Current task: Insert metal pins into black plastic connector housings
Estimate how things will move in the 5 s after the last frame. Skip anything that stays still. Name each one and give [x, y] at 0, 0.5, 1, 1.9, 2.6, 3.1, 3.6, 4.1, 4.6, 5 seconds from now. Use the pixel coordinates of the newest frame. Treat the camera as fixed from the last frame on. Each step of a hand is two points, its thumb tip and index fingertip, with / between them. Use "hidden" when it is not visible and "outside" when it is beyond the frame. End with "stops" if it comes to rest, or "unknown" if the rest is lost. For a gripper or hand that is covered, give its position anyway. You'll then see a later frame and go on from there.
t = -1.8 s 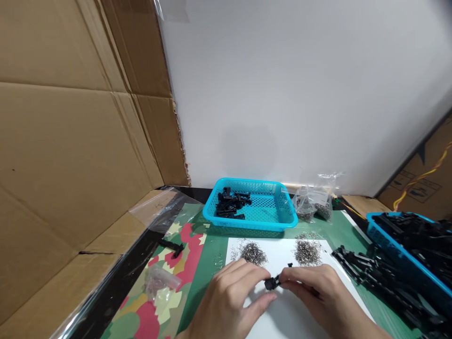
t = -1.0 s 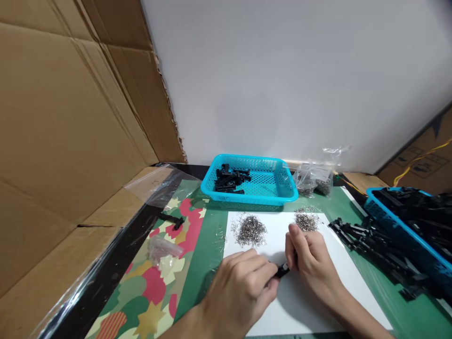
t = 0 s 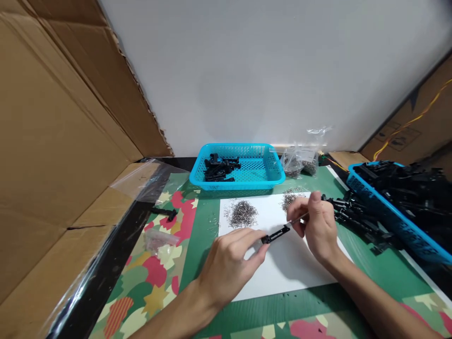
black plastic connector housing: [275, 234] [263, 228] [293, 213] hidden hidden hidden hidden hidden hidden hidden
left hand: [262, 244]/[268, 239] [257, 234]/[261, 226] [260, 238]/[269, 218] [256, 261]/[270, 255] [242, 213]/[249, 217] [254, 217]/[249, 214] [266, 229]/[265, 228] [262, 226]/[264, 231] [262, 226]/[267, 232] [265, 229]/[269, 234]
right hand: [309, 193]/[286, 225] [271, 225]/[270, 229] [309, 218]/[309, 224] [234, 183]/[229, 183] [275, 214]/[269, 214] [290, 201]/[288, 204] [291, 212]/[288, 217] [290, 205]/[290, 209] [287, 212]/[286, 216] [285, 215]/[284, 218]

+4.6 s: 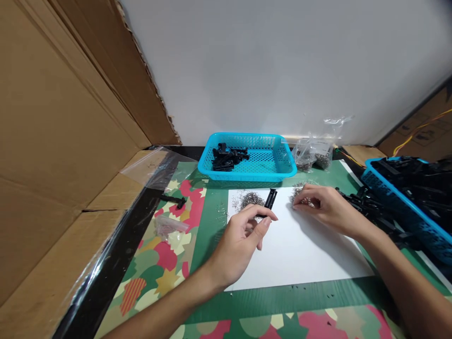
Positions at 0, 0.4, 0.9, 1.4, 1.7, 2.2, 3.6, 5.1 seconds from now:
black plastic connector housing: [269, 202] [271, 203] [273, 204] [273, 208] [275, 210] [279, 214] [273, 208] [274, 223]
small metal pin: hidden hidden hidden [280, 229] [280, 228] [286, 229] [276, 224] [288, 215]
left hand: [274, 216]/[277, 223] [276, 219]/[280, 225] [276, 222]/[281, 227] [279, 228]/[281, 230] [280, 231]/[282, 233] [281, 236]/[284, 239] [276, 223]/[278, 232] [275, 229]/[276, 213]
right hand: [297, 204]/[295, 208] [294, 207]/[292, 210] [294, 214]/[295, 216] [283, 226]/[282, 226] [283, 227]/[284, 228] [289, 231]/[285, 231] [283, 224]/[280, 229] [288, 218]/[293, 223]

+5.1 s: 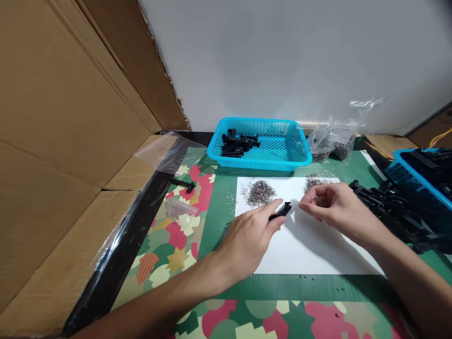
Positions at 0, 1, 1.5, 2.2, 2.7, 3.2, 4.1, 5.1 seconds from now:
black plastic connector housing: [282, 211] [288, 213] [288, 212] [289, 212] [296, 222] [298, 223] [299, 223] [268, 181]
left hand: [283, 218]/[285, 202] [288, 223]/[294, 221] [286, 221]/[290, 218] [287, 222]/[293, 221] [295, 237]/[299, 227] [295, 237]/[299, 231] [286, 235]/[302, 231] [269, 189]/[270, 189]
right hand: [297, 207]/[303, 213] [296, 209]/[302, 216] [295, 209]/[304, 217] [303, 201]/[302, 205] [335, 179]/[317, 219] [316, 181]/[313, 221] [310, 180]/[313, 221] [318, 198]/[315, 224]

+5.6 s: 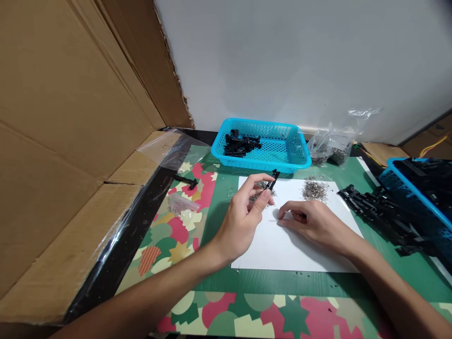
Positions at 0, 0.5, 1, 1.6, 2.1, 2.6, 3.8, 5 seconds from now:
black plastic connector housing: [271, 183] [278, 190] [265, 179] [261, 176] [263, 179] [278, 193] [278, 186] [289, 196]
thin metal push tool: hidden hidden hidden hidden hidden [300, 198] hidden [308, 229]
left hand: [273, 191]/[274, 184] [279, 203]/[284, 212] [271, 191]/[275, 197] [266, 189]/[271, 195] [268, 192]/[273, 198] [293, 208]/[285, 212] [282, 205]/[285, 208] [289, 211]/[286, 192]
right hand: [280, 220]/[280, 220] [293, 208]/[296, 211] [295, 205]/[297, 210] [276, 204]/[277, 206] [277, 200]/[279, 206] [286, 204]/[285, 207] [292, 205]/[288, 206] [302, 210]/[289, 215]

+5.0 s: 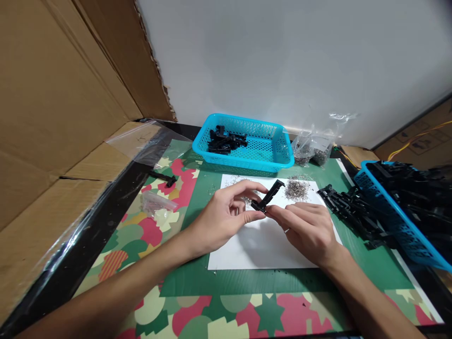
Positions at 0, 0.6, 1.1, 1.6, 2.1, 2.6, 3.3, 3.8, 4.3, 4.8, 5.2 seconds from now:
black plastic connector housing: [269, 197] [270, 199] [270, 199] [276, 203] [269, 208] [268, 205] [266, 205] [263, 209] [269, 217] [270, 218] [269, 223]
thin metal push tool: [287, 231] [285, 235] [289, 240] [299, 230] [305, 226] hidden hidden [276, 230] [313, 219] [281, 212] [281, 213]
left hand: [268, 212]/[267, 193] [267, 215]/[268, 197] [269, 215]/[270, 198] [273, 213]/[275, 205] [271, 214]/[274, 199] [260, 215]/[262, 209] [259, 217]/[260, 217] [258, 221]/[258, 220] [264, 226]/[261, 221] [267, 230]/[262, 229] [266, 229]/[259, 232]
right hand: [281, 211]/[270, 217] [286, 212]/[269, 214] [284, 214]/[270, 216] [272, 217]/[279, 222] [284, 208]/[277, 214] [276, 212]/[272, 210] [269, 217]/[266, 224] [270, 223]/[263, 226] [313, 196]/[281, 198] [285, 186]/[280, 224] [275, 185]/[276, 223]

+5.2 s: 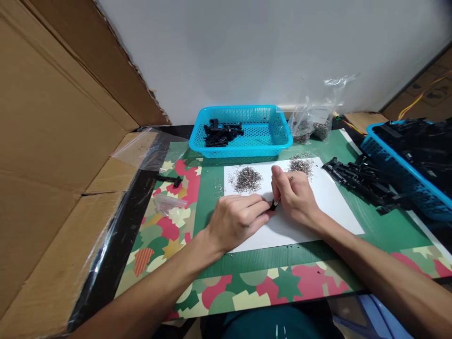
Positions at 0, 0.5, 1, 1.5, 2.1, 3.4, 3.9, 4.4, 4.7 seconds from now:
black plastic connector housing: [273, 204] [273, 208] [273, 208] [274, 190] [265, 195] hidden hidden hidden hidden
black plastic connector housing: hidden hidden hidden hidden hidden [234, 133] [252, 134] [262, 193] [263, 177]
thin metal push tool: [281, 193] [288, 194] [296, 195] [304, 196] hidden hidden hidden hidden hidden
left hand: [271, 210]/[265, 214] [273, 212]/[266, 214] [272, 213]/[268, 216] [268, 200]/[267, 193] [259, 196]/[264, 189] [253, 212]/[264, 211] [241, 192]/[250, 179] [264, 196]/[269, 185] [262, 190]/[269, 186]
right hand: [271, 167]/[279, 203] [264, 171]/[280, 204] [272, 173]/[280, 207] [315, 170]/[299, 204] [270, 198]/[273, 199] [234, 138]/[235, 130] [262, 132]/[264, 136] [270, 183]/[276, 190] [280, 186]/[283, 189]

